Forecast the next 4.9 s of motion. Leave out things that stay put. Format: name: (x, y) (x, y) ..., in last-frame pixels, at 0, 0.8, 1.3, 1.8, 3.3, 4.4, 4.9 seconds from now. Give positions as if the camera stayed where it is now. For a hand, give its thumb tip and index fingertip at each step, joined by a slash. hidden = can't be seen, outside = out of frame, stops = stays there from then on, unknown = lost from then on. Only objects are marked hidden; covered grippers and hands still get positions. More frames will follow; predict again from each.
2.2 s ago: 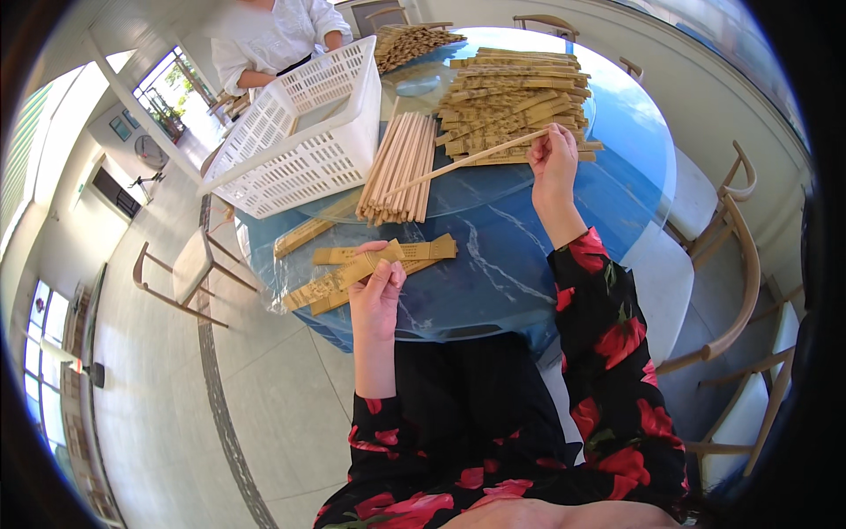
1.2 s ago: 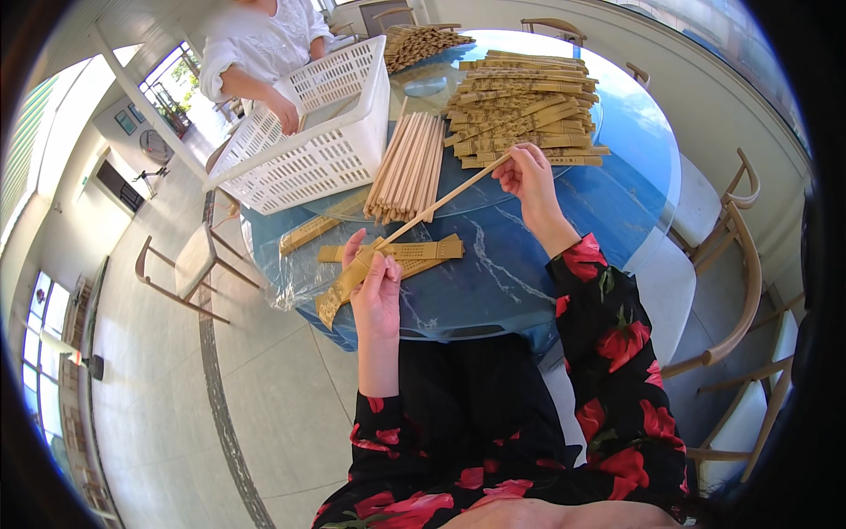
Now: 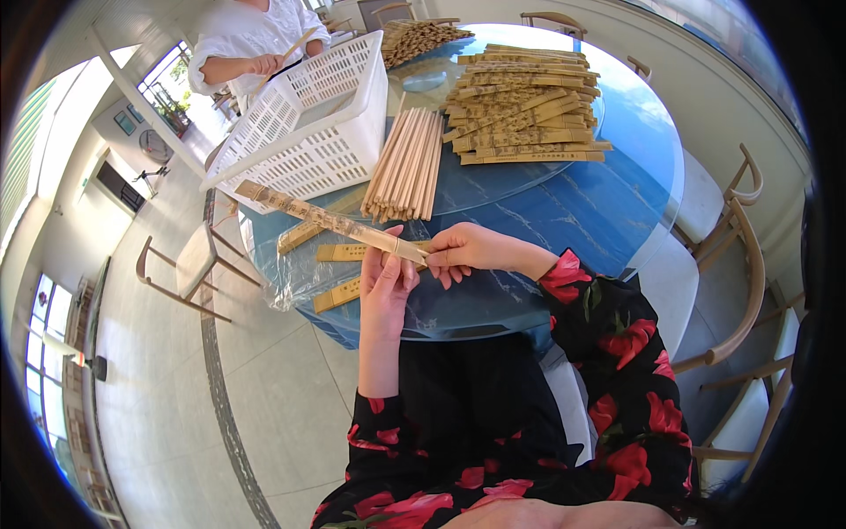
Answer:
printed brown paper chopstick sleeve: (330, 221) (350, 257) (353, 260) (349, 264) (333, 275) stops
wooden chopstick: hidden hidden hidden hidden (460, 181) (410, 220) (374, 253)
left hand: (394, 253)/(395, 228) (381, 253)/(387, 242) (379, 252)/(385, 241) (366, 253)/(373, 239) (343, 260)/(349, 246) (351, 256)/(356, 243) (374, 253)/(373, 242)
right hand: (427, 262)/(435, 276) (432, 243)/(431, 262) (431, 232)/(438, 250) (436, 220)/(431, 210) (537, 114)/(528, 131) (472, 157)/(454, 179) (443, 201)/(427, 219)

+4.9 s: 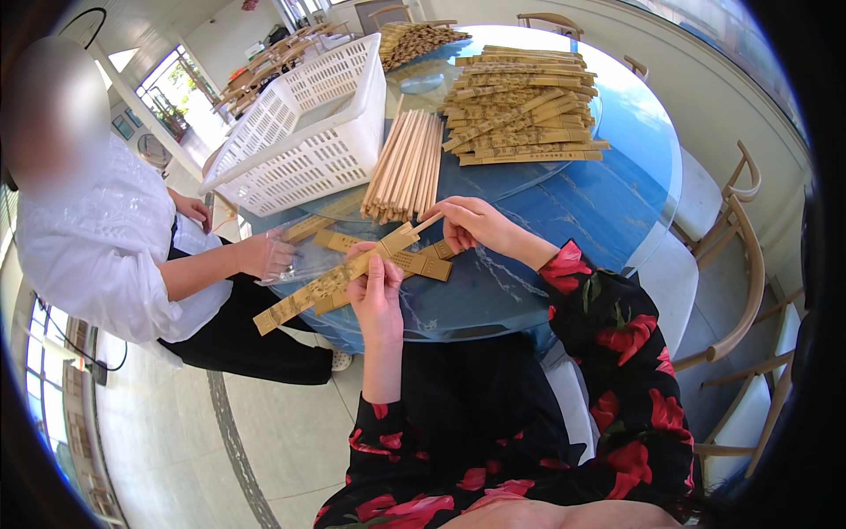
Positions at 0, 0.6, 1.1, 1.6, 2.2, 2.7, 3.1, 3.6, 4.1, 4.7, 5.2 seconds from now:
printed brown paper chopstick sleeve: (336, 279) (354, 266) (351, 264) (355, 265) (354, 256) (337, 282) (463, 106) (510, 104) hidden hidden hidden
left hand: (373, 256)/(372, 245) (371, 260)/(378, 243) (376, 257)/(383, 242) (377, 259)/(383, 243) (389, 259)/(397, 247) (397, 260)/(395, 242) (398, 264)/(398, 241) (401, 265)/(401, 241) (407, 264)/(411, 247) (408, 264)/(406, 250) (421, 278)/(421, 257)
right hand: (441, 203)/(426, 221) (435, 215)/(398, 234) (431, 234)/(398, 242) (442, 233)/(407, 233) (427, 257)/(408, 260) (422, 236)/(417, 246) (546, 108)/(540, 118) (561, 102)/(563, 91) (443, 210)/(438, 194) (447, 204)/(436, 197) (450, 191)/(446, 182)

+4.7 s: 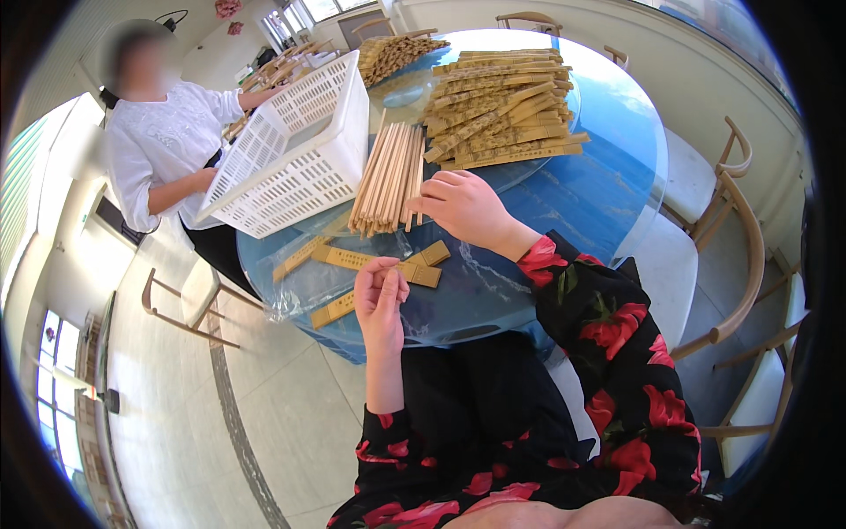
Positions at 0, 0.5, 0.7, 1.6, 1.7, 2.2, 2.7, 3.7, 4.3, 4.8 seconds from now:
printed brown paper chopstick sleeve: (373, 266) (372, 267) (372, 269) (358, 264) (359, 259) (381, 262) (385, 287) (367, 285) stops
wooden chopstick: (419, 179) (424, 182) (419, 183) (508, 218) (497, 230) (500, 264) (493, 265) (491, 272) (495, 275) (497, 280)
left hand: (395, 274)/(393, 261) (412, 287)/(410, 266) (408, 282)/(408, 268) (363, 278)/(361, 270) (364, 277)/(360, 268) (328, 253)/(321, 248) (385, 264)/(386, 245) (396, 270)/(390, 257) (422, 272)/(412, 257) (427, 281)/(421, 261)
right hand: (429, 212)/(417, 207) (430, 200)/(426, 192) (425, 230)/(416, 223) (495, 120)/(490, 135) (473, 140)/(469, 157) (427, 237)/(424, 246) (430, 259)/(433, 255) (424, 254)/(426, 258) (430, 265)/(433, 265) (430, 271)/(431, 271)

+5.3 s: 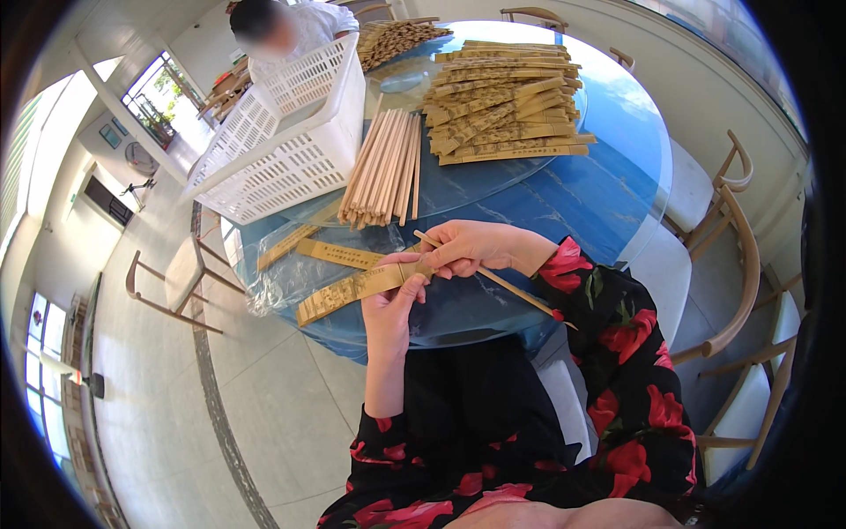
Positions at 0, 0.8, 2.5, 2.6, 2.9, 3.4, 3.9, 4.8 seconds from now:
printed brown paper chopstick sleeve: (360, 286) (356, 290) (329, 307) (326, 307) (329, 281) (332, 272) (333, 280) (335, 284)
wooden chopstick: (493, 278) (507, 245) (387, 256) (381, 258) (355, 268) (349, 269) hidden hidden
left hand: (418, 274)/(412, 256) (399, 270)/(393, 255) (378, 269)/(360, 245) (378, 269)/(362, 246) (363, 268)/(357, 245) (376, 268)/(367, 240) (395, 270)/(385, 240) (378, 269)/(372, 250)
right hand: (421, 262)/(425, 265) (472, 143)/(469, 174) (435, 199)/(420, 221) (425, 210)/(409, 234) (427, 230)/(397, 248) (422, 260)/(403, 256) (415, 262)/(421, 267) (424, 205)/(415, 198)

